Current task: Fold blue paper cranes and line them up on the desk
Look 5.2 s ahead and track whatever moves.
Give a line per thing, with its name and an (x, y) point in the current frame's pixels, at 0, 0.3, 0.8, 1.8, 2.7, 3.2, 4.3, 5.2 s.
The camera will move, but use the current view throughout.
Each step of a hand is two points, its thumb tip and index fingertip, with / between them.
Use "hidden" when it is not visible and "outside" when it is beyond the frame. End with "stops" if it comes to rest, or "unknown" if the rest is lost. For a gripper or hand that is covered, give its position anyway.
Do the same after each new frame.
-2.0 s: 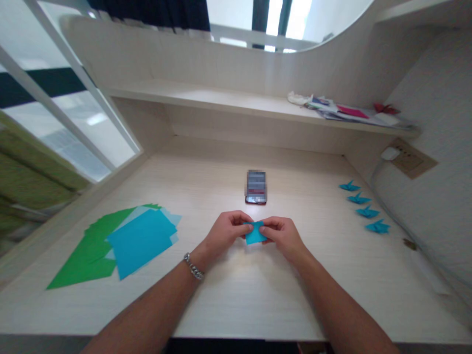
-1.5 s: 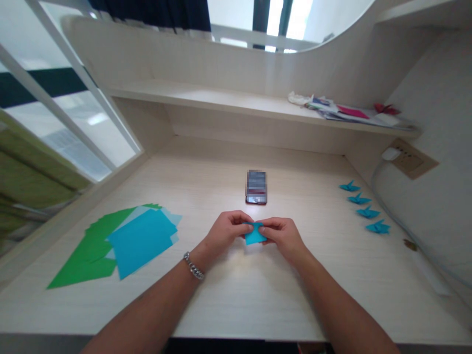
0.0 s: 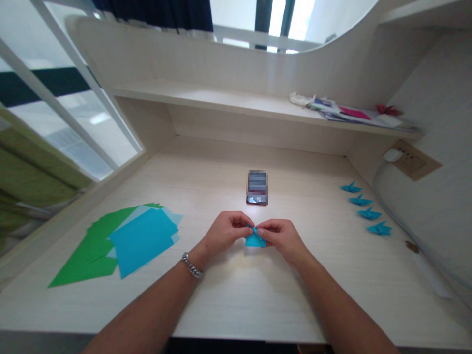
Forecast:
left hand: (253, 232)/(255, 229) (251, 227)/(257, 226) (258, 228)/(256, 221) (256, 225)/(254, 216) (256, 226)/(253, 217) (253, 220)/(251, 214) (257, 225)/(254, 214) (258, 227)/(249, 216)
right hand: (258, 232)/(255, 230) (259, 233)/(256, 229) (257, 231)/(255, 229) (257, 231)/(255, 229) (255, 233)/(254, 230) (253, 233)/(254, 230) (255, 232)/(259, 229) (252, 232)/(255, 240)

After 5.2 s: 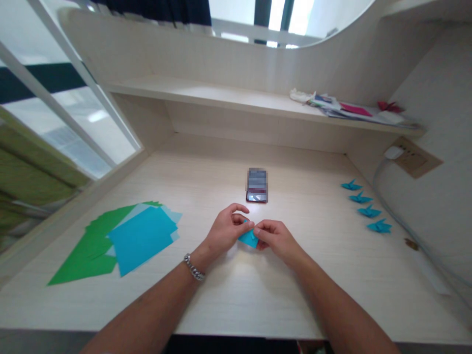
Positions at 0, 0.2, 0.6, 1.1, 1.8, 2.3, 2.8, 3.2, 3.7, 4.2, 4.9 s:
folded blue origami paper: (249, 236) (249, 235) (247, 229) (249, 229) (252, 232) (251, 231) (256, 231) (259, 239) (255, 215) (259, 225) (256, 230)
left hand: (257, 225)/(249, 214) (256, 223)/(247, 212) (253, 219)/(243, 209) (251, 215)/(244, 208) (255, 224)/(250, 214) (253, 220)/(247, 211) (255, 223)/(256, 220) (248, 229)/(249, 236) (263, 226)/(261, 225) (260, 231)/(261, 231) (261, 228)/(261, 225)
right hand: (252, 230)/(254, 238) (253, 229)/(256, 237) (255, 226)/(256, 234) (258, 227)/(259, 232) (259, 228)/(257, 232) (264, 234)/(260, 236) (260, 228)/(261, 232) (266, 232)/(267, 235) (263, 219)/(263, 223) (265, 220)/(267, 220) (264, 228)/(266, 223)

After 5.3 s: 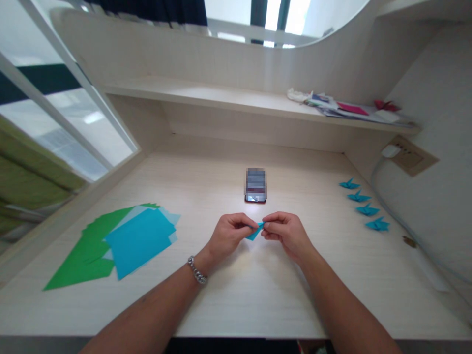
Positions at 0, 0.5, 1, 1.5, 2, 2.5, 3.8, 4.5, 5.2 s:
left hand: (259, 229)/(259, 229) (259, 231)/(258, 233) (259, 234)/(260, 234) (259, 234)/(259, 231) (254, 230)/(261, 227) (257, 225)/(260, 227) (255, 231)/(258, 229) (259, 229)/(260, 224) (254, 229)/(257, 216)
right hand: (264, 227)/(264, 221) (266, 227)/(265, 223) (262, 225)/(260, 226) (261, 228)/(260, 228) (263, 229)/(262, 228) (261, 227)/(260, 228) (258, 231)/(257, 230) (259, 226)/(258, 229) (259, 227)/(259, 226)

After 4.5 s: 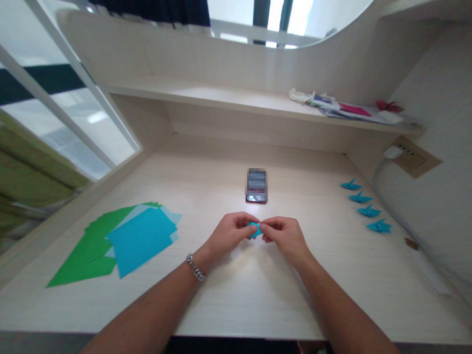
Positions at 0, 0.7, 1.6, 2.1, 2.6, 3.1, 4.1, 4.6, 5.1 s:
left hand: (260, 229)/(261, 224) (255, 229)/(258, 216) (258, 230)/(257, 220) (259, 237)/(259, 223) (256, 229)/(252, 216) (254, 225)/(250, 213) (255, 224)/(251, 214) (259, 226)/(258, 232) (258, 225)/(258, 230)

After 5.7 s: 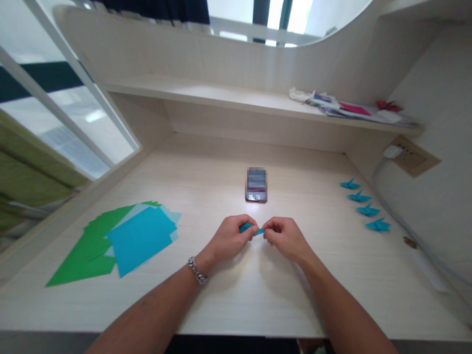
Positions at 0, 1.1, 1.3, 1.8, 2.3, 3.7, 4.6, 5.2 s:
folded blue origami paper: (252, 230) (272, 230) (263, 233) (257, 219) (257, 216) (259, 222) (256, 222) (254, 221)
left hand: (257, 230)/(259, 234) (249, 233)/(252, 237) (258, 236)/(265, 226) (255, 219)/(261, 222) (256, 217)/(257, 224) (260, 218)/(263, 224) (255, 213)/(260, 221) (255, 212)/(256, 218)
right hand: (266, 234)/(261, 235) (279, 223)/(281, 229) (273, 226)/(276, 231) (256, 226)/(263, 212) (263, 216)/(261, 218) (266, 216)/(264, 219) (266, 217)/(260, 215) (259, 223)/(254, 219)

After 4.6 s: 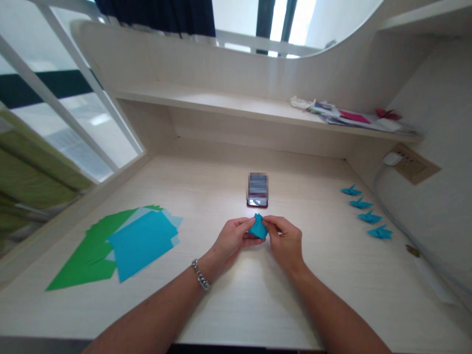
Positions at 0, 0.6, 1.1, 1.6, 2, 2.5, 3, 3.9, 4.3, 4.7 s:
left hand: (257, 218)/(262, 226) (256, 218)/(258, 224) (260, 228)/(256, 208) (262, 232)/(261, 215) (262, 234)/(261, 215) (261, 228)/(264, 222) (259, 224)/(263, 226) (256, 224)/(259, 219) (258, 224)/(260, 219) (258, 227)/(260, 221)
right hand: (267, 223)/(262, 221) (260, 229)/(256, 225) (264, 219)/(260, 225) (269, 214)/(262, 224) (272, 213)/(262, 222) (275, 211)/(264, 216) (261, 225)/(261, 225) (259, 227)/(257, 227) (257, 229)/(256, 228) (258, 235)/(258, 228)

